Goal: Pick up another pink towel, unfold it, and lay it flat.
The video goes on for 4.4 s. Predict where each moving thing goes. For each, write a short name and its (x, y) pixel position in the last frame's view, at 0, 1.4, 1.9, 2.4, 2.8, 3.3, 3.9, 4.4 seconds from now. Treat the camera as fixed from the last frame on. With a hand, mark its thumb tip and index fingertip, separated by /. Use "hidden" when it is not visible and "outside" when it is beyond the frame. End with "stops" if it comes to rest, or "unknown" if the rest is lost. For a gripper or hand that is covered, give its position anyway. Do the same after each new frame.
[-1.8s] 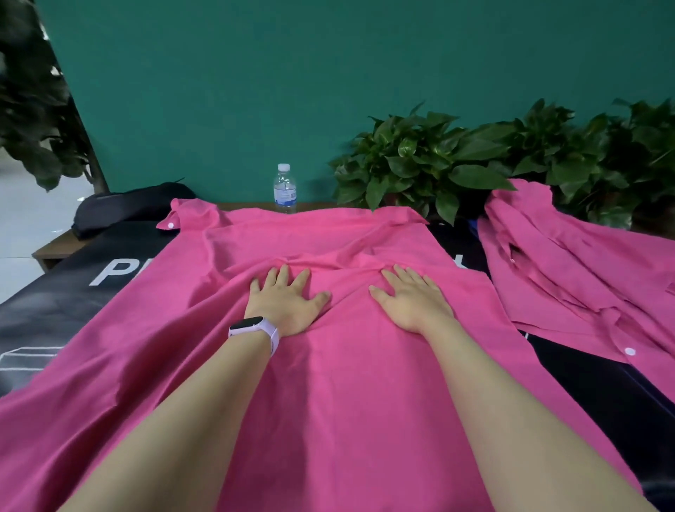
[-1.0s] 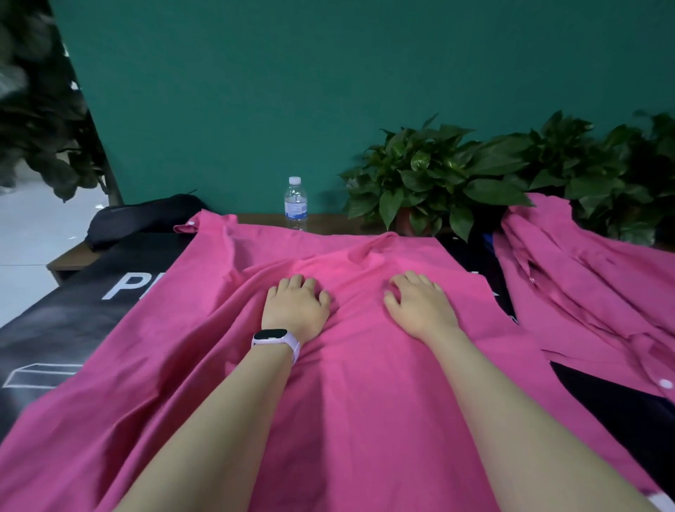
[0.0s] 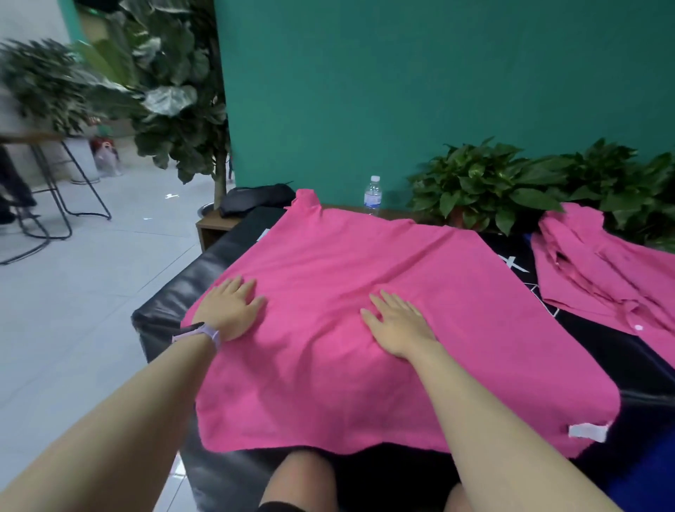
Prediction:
pink cloth: (364, 311) (356, 279) (356, 270) (364, 271) (373, 275) (379, 284) (385, 290) (387, 298)
left hand: (263, 295)/(251, 279) (323, 240)/(301, 227) (317, 229)/(300, 228) (308, 257)/(301, 251) (277, 284)/(265, 270) (267, 284)/(261, 268) (213, 283)/(165, 297) (194, 298)/(153, 310)
right hand: (362, 310)/(371, 292) (370, 247)/(385, 238) (371, 237)/(382, 235) (384, 257)/(396, 250) (429, 306)/(440, 289) (389, 318)/(400, 295) (378, 328)/(383, 301) (382, 338)/(384, 309)

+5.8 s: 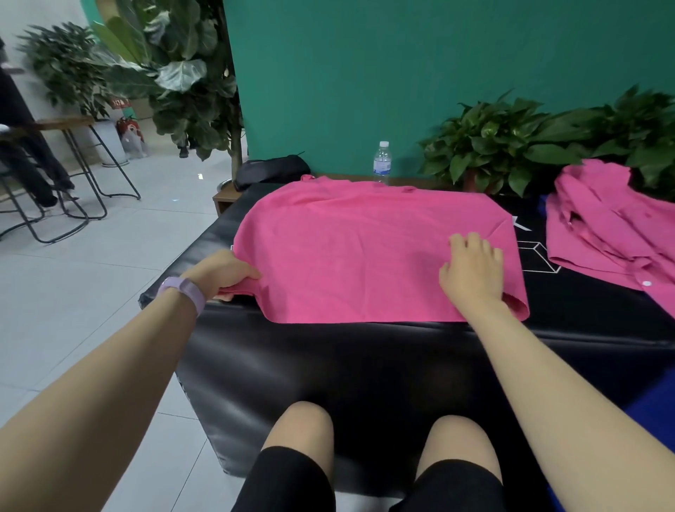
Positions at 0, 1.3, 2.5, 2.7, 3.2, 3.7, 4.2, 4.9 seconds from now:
pink cloth: (374, 253) (374, 254) (388, 270) (384, 266) (389, 270) (387, 269) (387, 274) (382, 260)
left hand: (254, 279)/(248, 283) (177, 246)/(186, 235) (369, 297)/(375, 271) (361, 298)/(367, 277) (338, 254)/(334, 235) (339, 257)/(333, 237) (333, 283)/(328, 259) (318, 193)/(320, 198)
right hand: (452, 267)/(458, 246) (269, 279)/(272, 267) (435, 298)/(460, 282) (439, 291)/(446, 289) (421, 265)/(421, 247) (421, 266)/(424, 248) (445, 288)/(437, 281) (486, 212)/(491, 225)

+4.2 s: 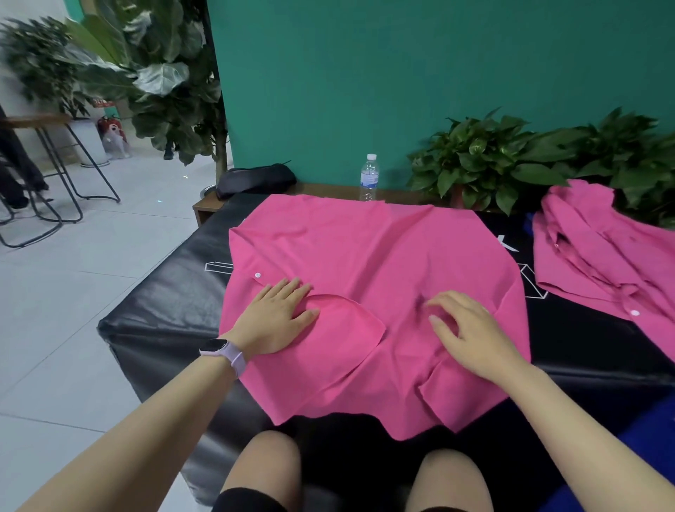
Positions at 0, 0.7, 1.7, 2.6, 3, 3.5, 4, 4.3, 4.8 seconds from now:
pink cloth: (371, 301) (365, 290) (376, 291) (372, 291) (370, 275) (372, 285) (374, 295) (375, 286) (357, 254)
left hand: (314, 310)/(310, 282) (299, 215)/(300, 220) (303, 264)/(297, 268) (294, 212)/(288, 220) (296, 227)/(294, 230) (306, 242)/(302, 240) (308, 260)/(302, 258) (302, 236)/(294, 238) (256, 218)/(249, 219)
right hand: (433, 319)/(424, 310) (476, 242)/(481, 256) (416, 281)/(430, 286) (440, 241)/(452, 262) (414, 242)/(422, 255) (421, 265)/(429, 272) (428, 290)/(436, 287) (350, 231)/(349, 225) (291, 212)/(288, 211)

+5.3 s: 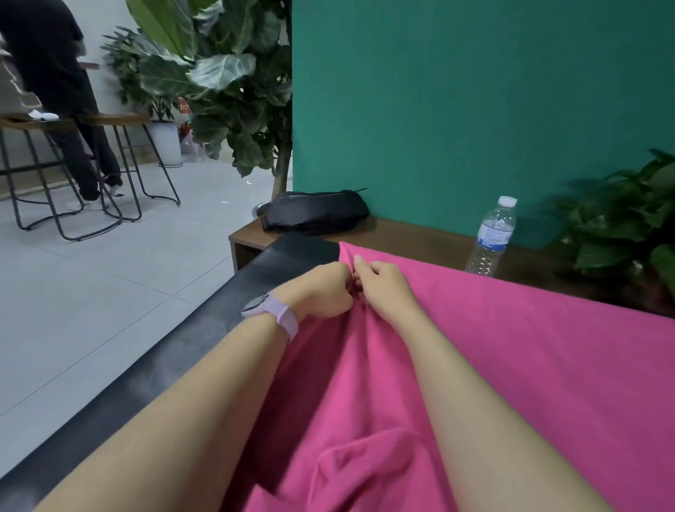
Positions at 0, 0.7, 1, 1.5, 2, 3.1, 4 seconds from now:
pink cloth: (464, 396) (460, 396) (460, 394) (458, 395) (448, 390) (446, 377) (442, 379)
left hand: (339, 293)/(341, 296) (344, 271)/(352, 286) (361, 283)/(359, 291) (328, 283)/(320, 278) (283, 245)/(287, 256) (349, 245)/(330, 249) (318, 231)/(320, 228)
right hand: (357, 256)/(359, 288) (389, 270)/(381, 273) (390, 263)/(378, 269) (367, 265)/(359, 274) (364, 271)/(358, 277) (360, 284)/(370, 263) (359, 283)/(369, 262)

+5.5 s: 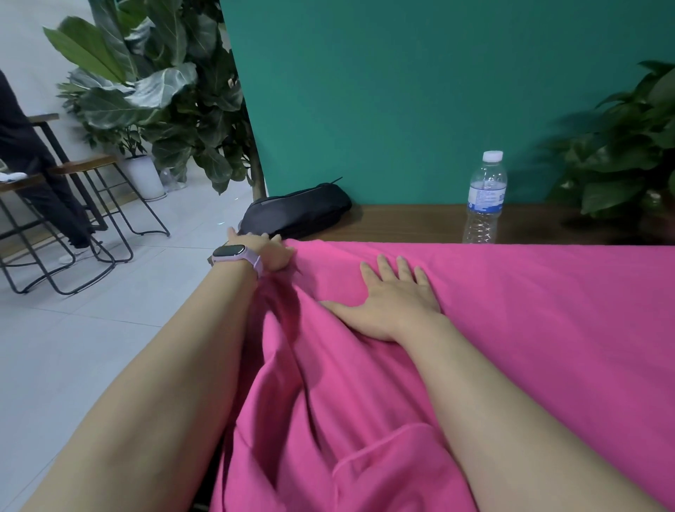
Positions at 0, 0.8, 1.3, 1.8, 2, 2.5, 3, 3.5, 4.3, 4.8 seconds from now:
pink cloth: (459, 375) outside outside outside outside outside (557, 449) outside outside outside
left hand: (290, 249)/(281, 240) outside outside outside outside (481, 285)/(472, 298) (441, 357)/(433, 354) outside (507, 401)/(490, 399) (528, 430)/(509, 452)
right hand: (321, 299)/(363, 260) outside unknown

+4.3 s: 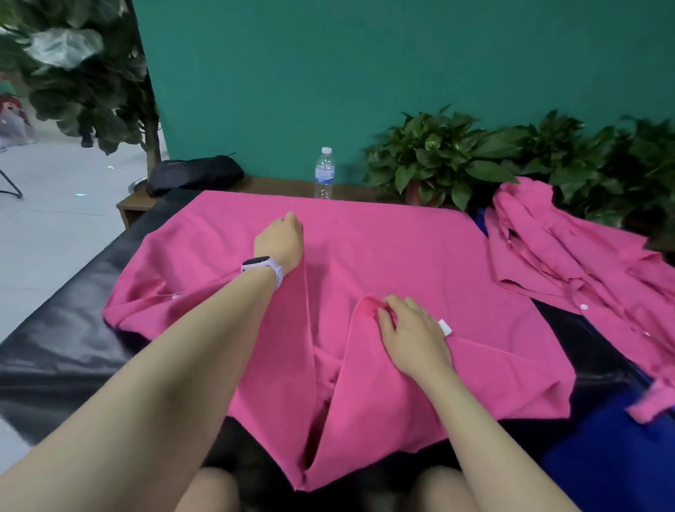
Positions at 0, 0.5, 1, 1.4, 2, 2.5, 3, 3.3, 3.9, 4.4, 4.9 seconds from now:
pink cloth: (337, 306) (334, 297) (330, 288) (329, 303) (332, 312) (334, 300) (327, 298) (329, 301) (331, 327) (335, 319) (331, 306)
left hand: (290, 229)/(288, 234) (301, 245)/(296, 255) (295, 242)/(287, 249) (285, 270)/(280, 275) (285, 275)/(281, 277) (290, 233)/(286, 236) (286, 237)/(283, 244) (277, 244)/(272, 245) (257, 302)/(250, 308) (261, 221)/(262, 213) (281, 245)/(271, 251)
right hand: (381, 310)/(382, 310) (371, 246)/(373, 248) (370, 240)/(372, 249) (368, 278)/(373, 271) (391, 291)/(389, 310) (378, 296)/(385, 310) (369, 234)/(370, 242) (367, 245)/(369, 256) (382, 289)/(385, 305) (388, 289)/(391, 305) (365, 294)/(378, 297)

